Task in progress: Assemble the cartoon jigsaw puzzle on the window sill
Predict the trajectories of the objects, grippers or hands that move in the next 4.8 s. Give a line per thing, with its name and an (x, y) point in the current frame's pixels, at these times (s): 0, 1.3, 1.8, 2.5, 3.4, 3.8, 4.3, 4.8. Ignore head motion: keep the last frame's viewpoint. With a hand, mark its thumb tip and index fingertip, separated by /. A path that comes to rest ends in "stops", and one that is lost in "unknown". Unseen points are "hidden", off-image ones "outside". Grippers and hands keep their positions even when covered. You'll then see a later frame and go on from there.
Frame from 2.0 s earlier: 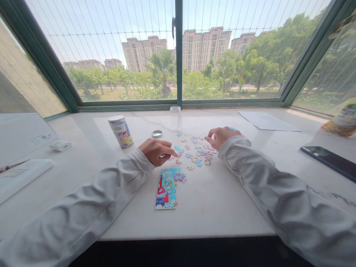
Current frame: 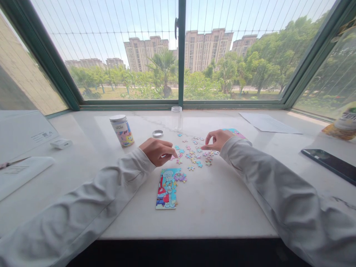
small pale jigsaw piece: (191, 168) (191, 168) (191, 167) (186, 148) (189, 146) hidden hidden hidden
left hand: (171, 154)/(176, 160) (171, 155)/(177, 160) (170, 155)/(177, 160) (180, 152)/(178, 143) (170, 145)/(168, 143) (167, 144)/(166, 141) (167, 146)/(172, 144) (167, 149)/(174, 147)
right hand: (201, 150)/(207, 146) (192, 171)/(186, 164) (191, 173)/(188, 164) (185, 148)/(188, 149) (189, 145)/(190, 147) (190, 145)/(192, 147) (194, 145)/(196, 146) (193, 146)/(195, 147)

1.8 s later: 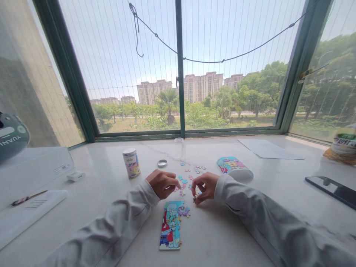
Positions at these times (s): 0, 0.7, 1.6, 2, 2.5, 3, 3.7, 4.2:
small pale jigsaw piece: (195, 199) (188, 178) (192, 176) hidden hidden hidden hidden hidden
left hand: (174, 186)/(181, 191) (183, 182)/(181, 173) (174, 175)/(172, 173) (171, 174)/(170, 171) (171, 177)/(176, 174) (171, 179)/(178, 176) (176, 182)/(175, 179) (175, 182)/(174, 179)
right hand: (194, 205)/(192, 196) (187, 179)/(191, 179) (192, 175)/(193, 177) (192, 175)/(195, 176) (196, 174)/(198, 176) stops

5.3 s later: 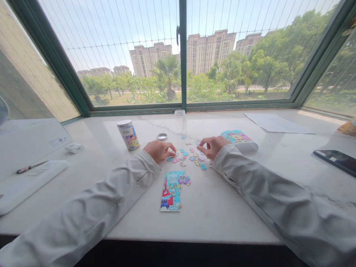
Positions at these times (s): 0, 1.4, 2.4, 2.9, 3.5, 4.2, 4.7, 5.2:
right hand: (198, 147)/(200, 148) (212, 144)/(215, 145) (212, 144)/(215, 145) (212, 144)/(214, 146) (210, 146)/(213, 147) stops

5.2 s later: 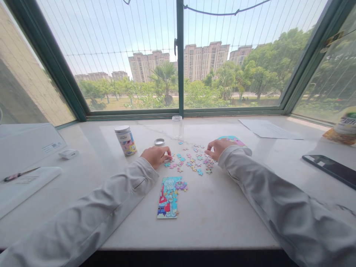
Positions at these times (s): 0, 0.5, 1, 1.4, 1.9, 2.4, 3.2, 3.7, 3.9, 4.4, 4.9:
left hand: (172, 157)/(168, 156) (170, 154)/(170, 151) (173, 161)/(170, 158) (173, 166)/(173, 161) (174, 167)/(175, 165) (173, 166)/(174, 164) (172, 167)/(173, 163) (173, 168)/(173, 163) stops

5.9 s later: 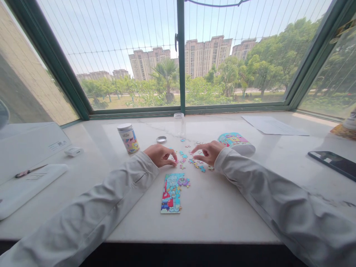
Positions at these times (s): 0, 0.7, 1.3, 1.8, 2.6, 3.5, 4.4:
small blue patterned jigsaw piece: hidden (192, 163) (193, 163) (188, 156) (185, 160) (186, 163) (186, 159)
left hand: (177, 165)/(175, 159) (178, 156)/(175, 155) (178, 155)/(175, 155) (185, 158)/(182, 159) unknown
right hand: (194, 157)/(193, 153) (193, 163)/(192, 161) (193, 166)/(195, 162) (186, 158)/(188, 163) (185, 163)/(185, 158) (186, 166)/(186, 160) (186, 162)/(188, 156)

